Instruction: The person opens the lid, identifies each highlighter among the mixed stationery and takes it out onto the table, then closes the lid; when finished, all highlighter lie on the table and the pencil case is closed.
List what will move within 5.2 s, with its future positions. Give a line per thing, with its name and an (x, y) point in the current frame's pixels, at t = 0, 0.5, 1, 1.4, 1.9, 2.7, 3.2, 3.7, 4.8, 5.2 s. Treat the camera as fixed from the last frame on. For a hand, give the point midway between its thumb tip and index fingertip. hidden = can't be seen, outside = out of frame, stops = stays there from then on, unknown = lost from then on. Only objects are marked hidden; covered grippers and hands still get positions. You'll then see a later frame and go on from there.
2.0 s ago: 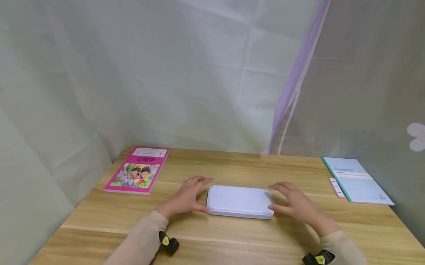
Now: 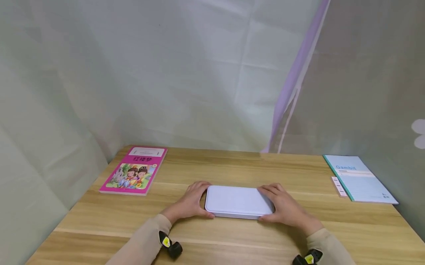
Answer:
right hand: (251, 204) (251, 204) (252, 202) (251, 200) (256, 196) (261, 192) (261, 190) (262, 177) (257, 171) (256, 172)

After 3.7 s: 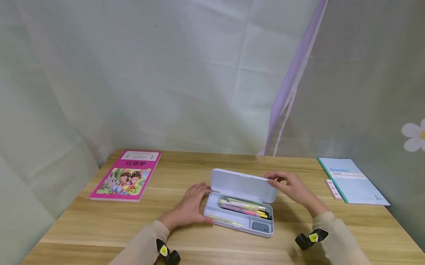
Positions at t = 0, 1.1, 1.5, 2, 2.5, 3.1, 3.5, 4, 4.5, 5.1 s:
right hand: (260, 181) (253, 174) (253, 175) (253, 171) (262, 169) (266, 182) (266, 195) (263, 204) (253, 204) (248, 204)

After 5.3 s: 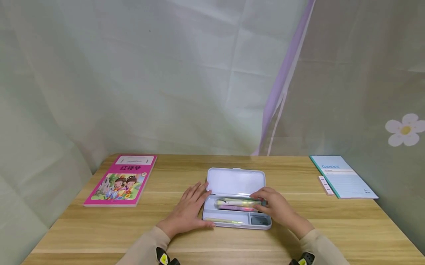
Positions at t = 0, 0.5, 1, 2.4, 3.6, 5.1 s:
pale yellow highlighter with white label: (236, 202) (236, 202) (237, 202) (254, 197) (282, 197) (288, 200)
right hand: (245, 204) (244, 204) (244, 205) (264, 199) (294, 200) (295, 203)

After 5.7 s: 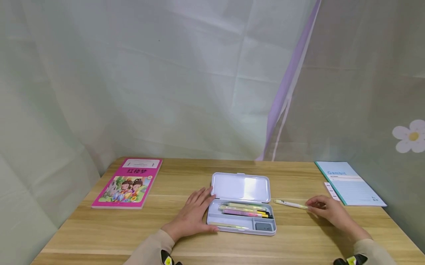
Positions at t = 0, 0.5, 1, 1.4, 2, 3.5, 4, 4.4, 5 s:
pale yellow highlighter: (246, 205) (246, 205) (246, 205) (246, 205) (246, 205) (246, 205) (247, 205) (251, 203) (263, 200)
right hand: (300, 207) (302, 197) (294, 196) (283, 202) (267, 207) (254, 210) (255, 209) (260, 207) (272, 204)

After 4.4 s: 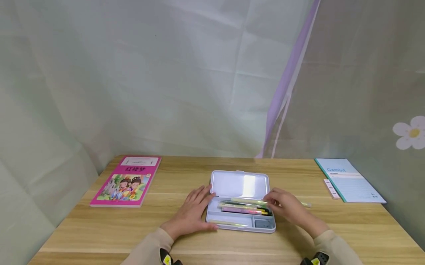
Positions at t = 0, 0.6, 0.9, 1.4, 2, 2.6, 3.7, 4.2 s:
pale yellow highlighter: (250, 201) (262, 198) (270, 197) (284, 198) (293, 203) (294, 207) stops
right hand: (259, 204) (272, 201) (280, 202) (294, 204) (303, 207) (304, 210) (303, 212) (305, 203)

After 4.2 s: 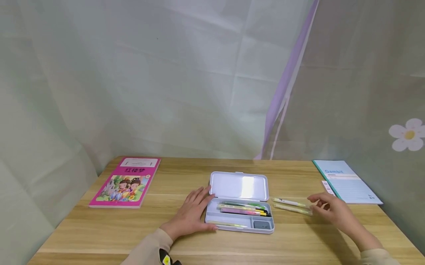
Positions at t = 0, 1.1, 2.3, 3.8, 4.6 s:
right hand: (303, 203) (289, 196) (260, 209) (251, 215) (257, 210)

